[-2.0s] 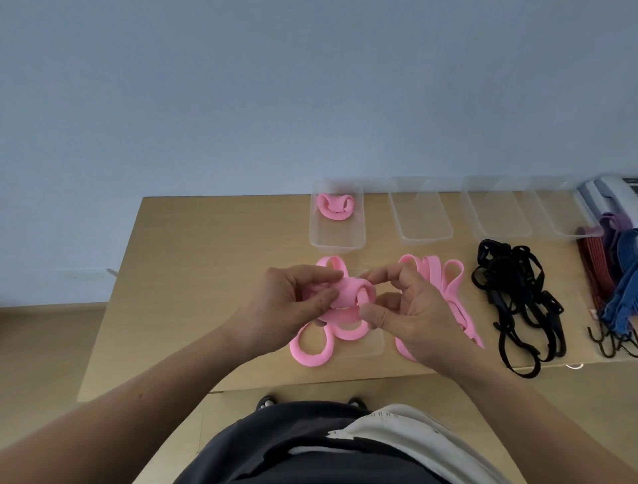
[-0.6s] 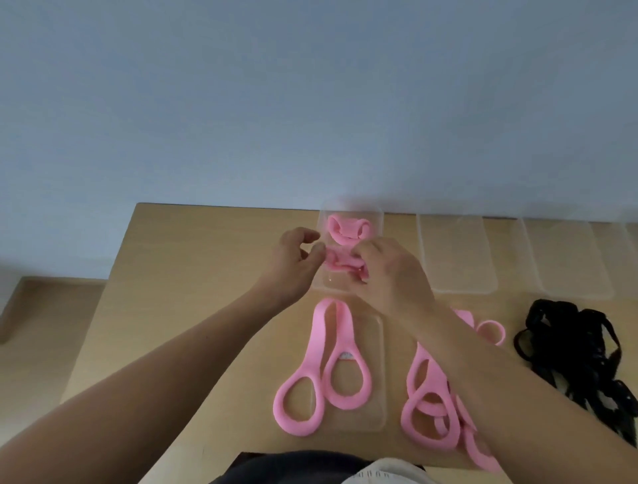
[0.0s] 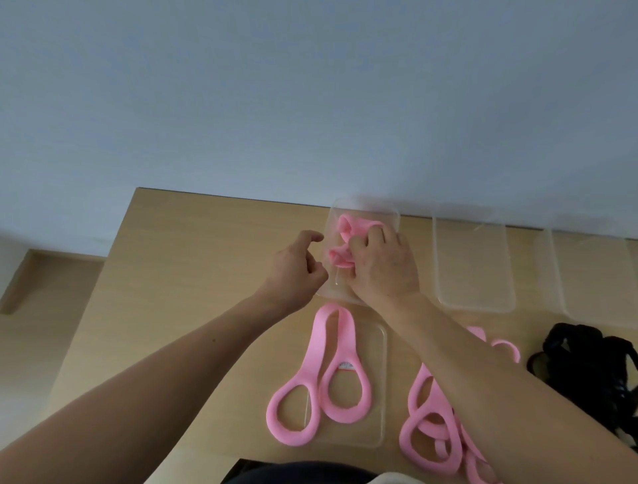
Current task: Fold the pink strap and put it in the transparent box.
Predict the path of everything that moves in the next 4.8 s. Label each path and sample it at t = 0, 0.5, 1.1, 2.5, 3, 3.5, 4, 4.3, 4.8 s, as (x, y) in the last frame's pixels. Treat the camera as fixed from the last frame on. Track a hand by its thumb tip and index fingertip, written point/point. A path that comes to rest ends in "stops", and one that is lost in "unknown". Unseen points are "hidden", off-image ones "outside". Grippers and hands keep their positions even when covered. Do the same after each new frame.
pink strap with loop handles: (344, 255) (339, 255) (350, 254) (344, 274) stops
pink strap with loop handles: (323, 372) (323, 372) (323, 372) (328, 356) (333, 355) (355, 369) (353, 385) (354, 398) (362, 374)
left hand: (316, 265)/(320, 237) (315, 271)/(322, 246) (334, 272)/(336, 257) (279, 386)/(298, 369) (302, 406)/(317, 361) (341, 471)/(375, 395) (360, 411)/(376, 408) (371, 457)/(375, 436) (364, 415)/(371, 402)
right hand: (355, 269)/(367, 250) (361, 268)/(363, 250) (369, 273)/(366, 253) (309, 393)/(320, 395) (320, 397)/(329, 391) (388, 387)/(393, 384) (410, 475)/(407, 444) (385, 445)/(383, 431) (394, 438)/(389, 427)

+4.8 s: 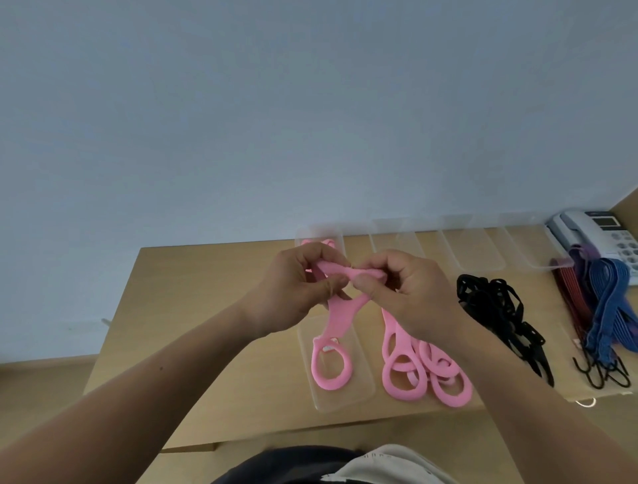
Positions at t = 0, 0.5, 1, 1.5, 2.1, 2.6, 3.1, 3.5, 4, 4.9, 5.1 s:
pink strap with loop handles: (341, 311) (342, 305) (346, 292) (351, 298) (355, 283) (350, 307) (352, 323) (351, 349) stops
left hand: (341, 281)/(343, 268) (342, 269)/(347, 273) (345, 269)/(338, 259) (350, 271)/(345, 267) (359, 280)/(344, 255) (351, 284)/(345, 280) (347, 330)/(341, 290) (351, 342)/(346, 326) (355, 347)/(351, 322) (345, 356)/(347, 331) (345, 357)/(345, 325)
right hand: (356, 278)/(352, 270) (356, 269)/(355, 262) (352, 264)/(357, 251) (358, 281)/(361, 266) (371, 271)/(367, 250) (355, 295)/(363, 275) (350, 325)/(358, 300) (353, 343)/(357, 320) (361, 334)/(356, 324) (352, 338)/(352, 323) (356, 336)/(348, 328)

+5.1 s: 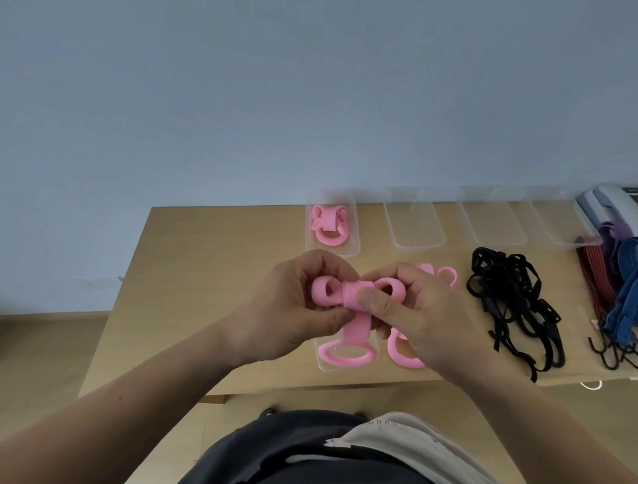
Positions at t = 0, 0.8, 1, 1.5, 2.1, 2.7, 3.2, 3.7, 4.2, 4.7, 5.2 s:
pink strap with loop handles: (356, 307) (345, 309) (348, 308) (351, 324) (354, 319) (351, 308) (357, 302) (359, 298) (341, 308) (319, 290) (301, 277)
left hand: (352, 316)/(354, 284) (350, 302)/(350, 277) (349, 307)/(348, 275) (350, 294)/(344, 298) (355, 327)/(349, 278) (346, 305)/(344, 290) (351, 321)/(355, 288) (342, 306)/(337, 295) (341, 306)/(346, 288) (313, 295)/(306, 277) (294, 276)/(290, 268)
right hand: (364, 294)/(356, 287) (366, 285)/(356, 280) (364, 288)/(354, 281) (350, 320)/(352, 282) (356, 312)/(348, 298) (351, 323)/(352, 285) (367, 284)/(348, 292) (365, 277)/(350, 292) (357, 290)/(355, 277) (339, 290)/(339, 278) (296, 300)/(309, 268)

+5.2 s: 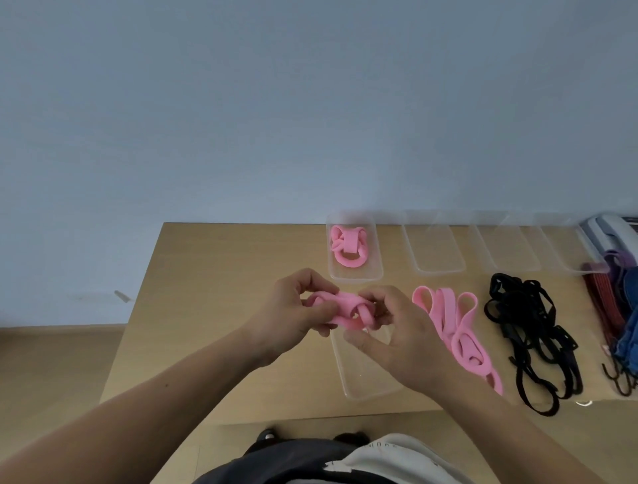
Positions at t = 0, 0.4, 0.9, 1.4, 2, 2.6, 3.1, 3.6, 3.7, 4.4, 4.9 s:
pink strap with loop handles: (344, 308) (353, 284) (355, 264) (348, 264) (354, 267) (358, 262) stops
transparent lid with label: (365, 354) (365, 354) (365, 354) (365, 354) (365, 354) (365, 354) (361, 349) (354, 343) (355, 333) (349, 256) (349, 258)
left hand: (336, 308)/(331, 298) (351, 289)/(352, 272) (346, 274)/(345, 253) (347, 276)/(344, 273) (351, 274)/(344, 274) (334, 314)/(336, 293) (323, 332)/(326, 316) (320, 319)/(316, 306) (322, 312)/(319, 294) (327, 237)/(322, 228) (325, 237)/(326, 235)
right hand: (345, 336)/(354, 301) (358, 294)/(364, 276) (362, 269)/(368, 257) (352, 269)/(356, 259) (361, 274)/(365, 266) (370, 324)/(375, 311) (340, 366)/(388, 339) (358, 334)/(369, 318) (362, 320)/(368, 310) (366, 227)/(369, 238) (372, 228)/(379, 240)

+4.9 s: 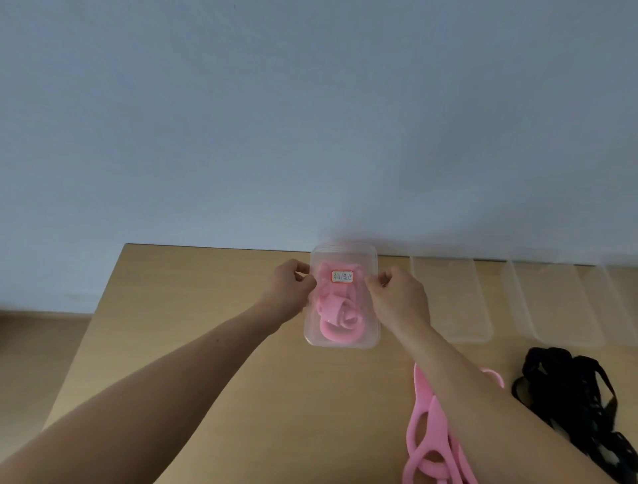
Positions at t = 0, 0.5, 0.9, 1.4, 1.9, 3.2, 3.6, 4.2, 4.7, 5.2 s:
pink strap with loop handles: (430, 430) (430, 430) (430, 430) (430, 430) (430, 430) (430, 430) (430, 430) (438, 439) (471, 457) outside
left hand: (307, 278)/(309, 274) (339, 284)/(339, 256) (363, 294)/(341, 251) (362, 297)/(345, 254) (364, 295)/(349, 254) (358, 313)/(342, 269) (358, 309)/(349, 272) (425, 423)/(430, 406) (470, 462)/(459, 446) (560, 462)/(568, 436)
right hand: (370, 270)/(379, 283) (367, 271)/(382, 281) (363, 269)/(379, 282) (371, 245)/(374, 261) (372, 283)/(374, 296) (367, 336)/(373, 334) (408, 373)/(405, 375) outside/(429, 466) (490, 451)/(474, 446) (605, 463)/(595, 447)

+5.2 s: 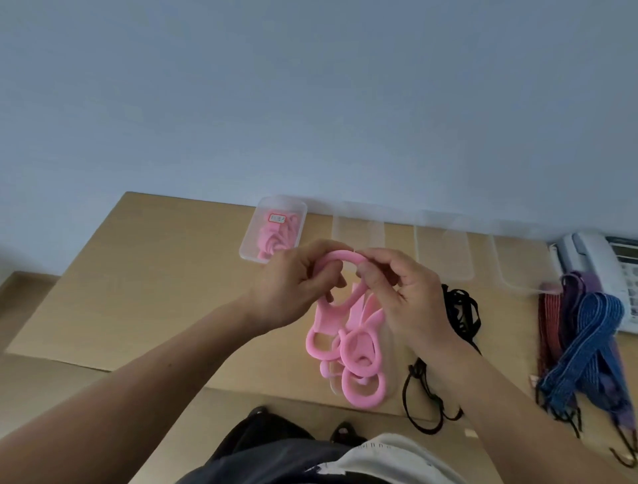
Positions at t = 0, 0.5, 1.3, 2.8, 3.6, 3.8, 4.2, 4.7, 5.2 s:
pink strap with loop handles: (335, 304) (321, 321) (311, 318) (317, 306) (318, 306) (318, 312) (318, 316) (321, 310) (324, 300)
left hand: (336, 264)/(351, 257) (328, 273)/(329, 287) (322, 282)/(321, 283) (320, 268)/(318, 268) (311, 305)/(315, 284) (313, 303)/(316, 288) (313, 305)/(318, 291) (314, 305)/(322, 282) (317, 288)/(326, 272)
right hand: (362, 265)/(357, 256) (333, 272)/(326, 265) (326, 285)/(324, 276) (329, 274)/(327, 266) (327, 294)/(325, 275) (325, 301)/(325, 281) (324, 296)/(333, 279) (321, 295)/(333, 278) (325, 276)/(331, 272)

